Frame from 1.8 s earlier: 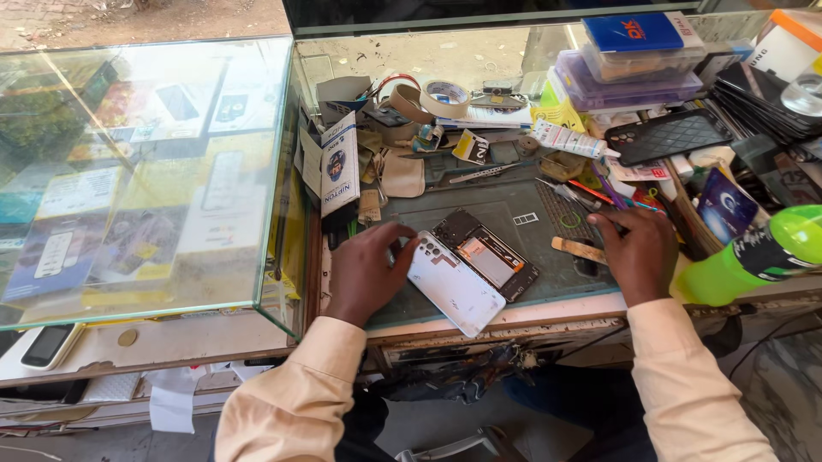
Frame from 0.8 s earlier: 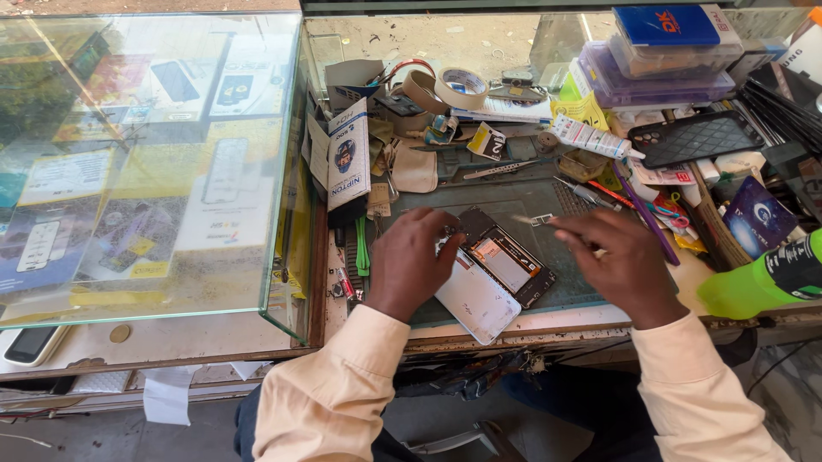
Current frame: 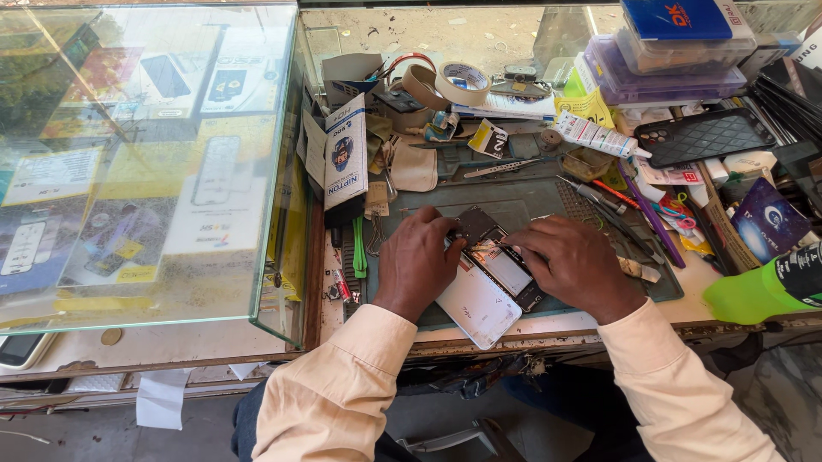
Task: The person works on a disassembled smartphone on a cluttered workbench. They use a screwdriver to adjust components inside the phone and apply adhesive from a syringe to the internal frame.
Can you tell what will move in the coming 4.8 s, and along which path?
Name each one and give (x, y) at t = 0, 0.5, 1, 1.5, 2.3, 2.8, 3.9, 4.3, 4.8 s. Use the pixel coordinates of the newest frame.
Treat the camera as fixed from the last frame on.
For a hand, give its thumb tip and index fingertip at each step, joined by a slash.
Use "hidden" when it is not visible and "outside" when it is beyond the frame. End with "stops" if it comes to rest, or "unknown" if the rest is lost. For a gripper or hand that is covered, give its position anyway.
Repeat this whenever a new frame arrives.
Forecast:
thin metal pry tool: (497, 246) (497, 247) (498, 247) (500, 248) (514, 238) (564, 253) (514, 221) (565, 246) (532, 222)
left hand: (461, 241)/(454, 229) (460, 241)/(454, 229) (461, 242)/(455, 232) (458, 239)/(453, 231) (462, 240)/(457, 229) (461, 254)/(455, 239) (450, 270)/(445, 246) (455, 267)/(450, 247) (454, 271)/(450, 252)
right hand: (522, 250)/(508, 241) (516, 254)/(507, 244) (516, 254)/(511, 245) (514, 252)/(516, 245) (522, 245)/(517, 236) (564, 261)/(563, 250) (514, 236)/(511, 210) (554, 218)/(551, 198) (498, 229)/(496, 226)

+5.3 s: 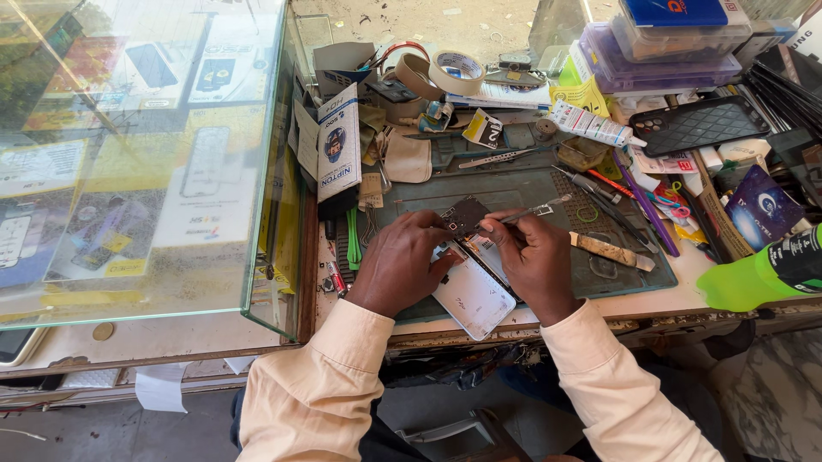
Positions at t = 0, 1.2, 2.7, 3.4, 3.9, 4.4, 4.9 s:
thin metal pry tool: (520, 214) (517, 194) (504, 331) (550, 201) (476, 261) (472, 304) (476, 294)
left hand: (454, 259)/(451, 239) (452, 258)/(450, 237) (445, 282)/(427, 225) (433, 314)/(426, 223) (430, 322)/(439, 221) (435, 313)/(428, 229) (436, 306)/(423, 261)
right hand: (489, 223)/(490, 218) (496, 201)/(494, 205) (491, 344)/(490, 317) (541, 213)/(553, 210) (480, 289)/(486, 261) (467, 334)/(486, 291) (458, 328)/(476, 284)

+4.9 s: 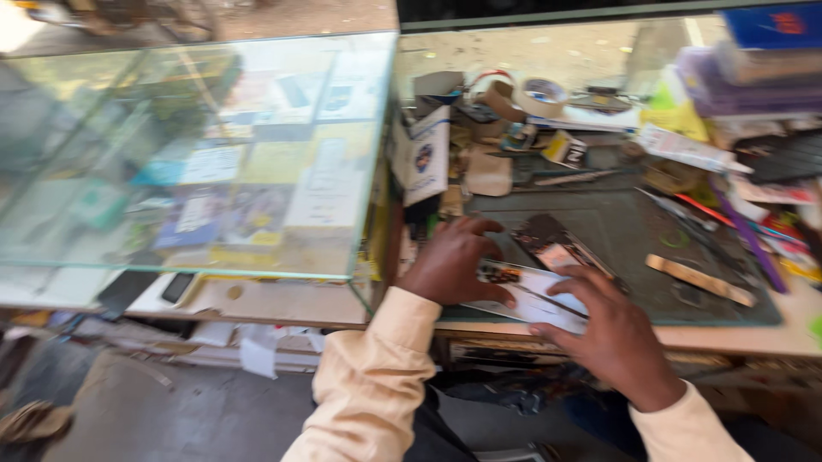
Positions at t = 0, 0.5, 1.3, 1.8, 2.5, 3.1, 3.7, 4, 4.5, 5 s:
white phone back cover: (529, 294) (530, 293) (627, 214) (589, 207) stops
opened black smartphone body: (563, 250) (563, 250) (577, 260) (573, 262) (579, 271) (580, 271) (579, 271) stops
thin metal pry tool: (550, 300) (555, 296) (672, 210) (615, 201) (731, 239) hidden hidden hidden hidden hidden
knife with tan taped handle: (700, 280) (700, 280) (700, 280) (700, 280) (700, 280) (713, 273) (736, 242) (721, 236) hidden hidden
left hand: (509, 307)/(499, 264) (499, 253)/(497, 249) (542, 279)/(529, 215) (534, 297)/(521, 220) (529, 308)/(510, 252) (531, 308)/(511, 251) (531, 307)/(511, 250) (531, 307)/(511, 248) (524, 308)/(511, 246) (520, 308)/(515, 241)
right hand: (530, 331)/(551, 291) (540, 332)/(562, 282) (637, 254)/(663, 205) (606, 241)/(613, 193) (752, 260)/(748, 243) (707, 294)/(715, 271) (740, 255)/(756, 250) (733, 210)/(738, 205) (707, 218)/(717, 214) (714, 220)/(716, 221)

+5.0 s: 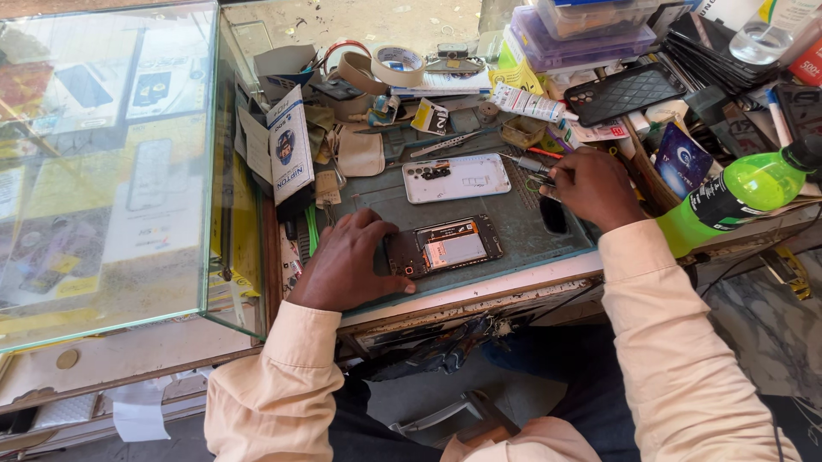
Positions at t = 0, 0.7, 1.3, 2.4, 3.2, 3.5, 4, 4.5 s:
grey precision screwdriver: (533, 166) (563, 149) (544, 210) (519, 223) (516, 227) (516, 228) (464, 235) (465, 236)
right hand: (556, 174)/(558, 175) (576, 152)/(572, 141) (539, 219)/(540, 191) (500, 240)/(531, 192) (499, 240)/(527, 195) (502, 238)/(532, 195) (452, 250)/(470, 202) (452, 252)/(470, 205)

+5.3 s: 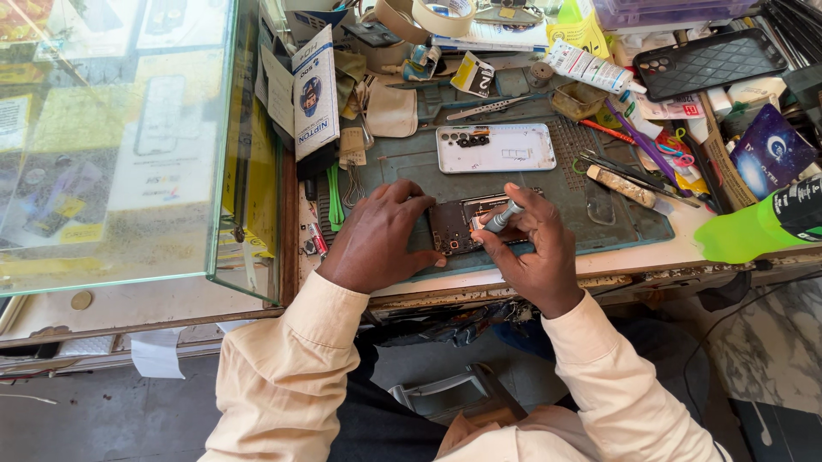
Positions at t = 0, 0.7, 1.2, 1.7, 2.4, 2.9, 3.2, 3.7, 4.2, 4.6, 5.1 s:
grey precision screwdriver: (500, 219) (493, 223) (487, 208) (484, 209) (492, 203) (497, 203) (500, 204) (497, 212) stops
left hand: (441, 265)/(429, 201) (444, 266)/(434, 200) (451, 250)/(434, 191) (454, 247)/(433, 191) (455, 246)/(435, 188) (452, 252)/(439, 196) (463, 257)/(437, 197) stops
right hand: (480, 235)/(511, 185) (482, 239)/(495, 190) (463, 224)/(483, 177) (463, 223)/(487, 172) (477, 218)/(488, 176) (483, 218)/(492, 173) (479, 214)/(495, 174) (485, 222)/(490, 176) (489, 216)/(493, 170) (497, 224)/(494, 168) (506, 217)/(498, 166)

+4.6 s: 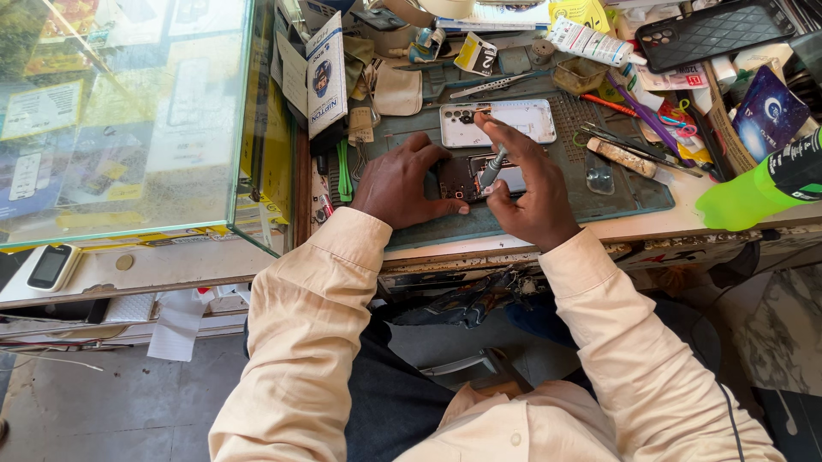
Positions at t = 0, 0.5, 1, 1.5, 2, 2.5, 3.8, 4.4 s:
grey precision screwdriver: (493, 169) (496, 168) (497, 160) (517, 141) (517, 139) (496, 176) (504, 178) (546, 120)
left hand: (465, 219)/(443, 158) (467, 218)/(444, 157) (466, 218)/(444, 159) (464, 218)/(443, 157) (463, 202)/(461, 183) (464, 212)/(454, 188) (456, 214)/(446, 180) (459, 216)/(452, 167)
right hand: (496, 180)/(488, 123) (505, 174)/(493, 121) (487, 177)/(496, 118) (500, 156)/(538, 91) (504, 155)/(526, 98) (485, 190)/(479, 174) (493, 182)/(498, 171) (532, 123)/(535, 123)

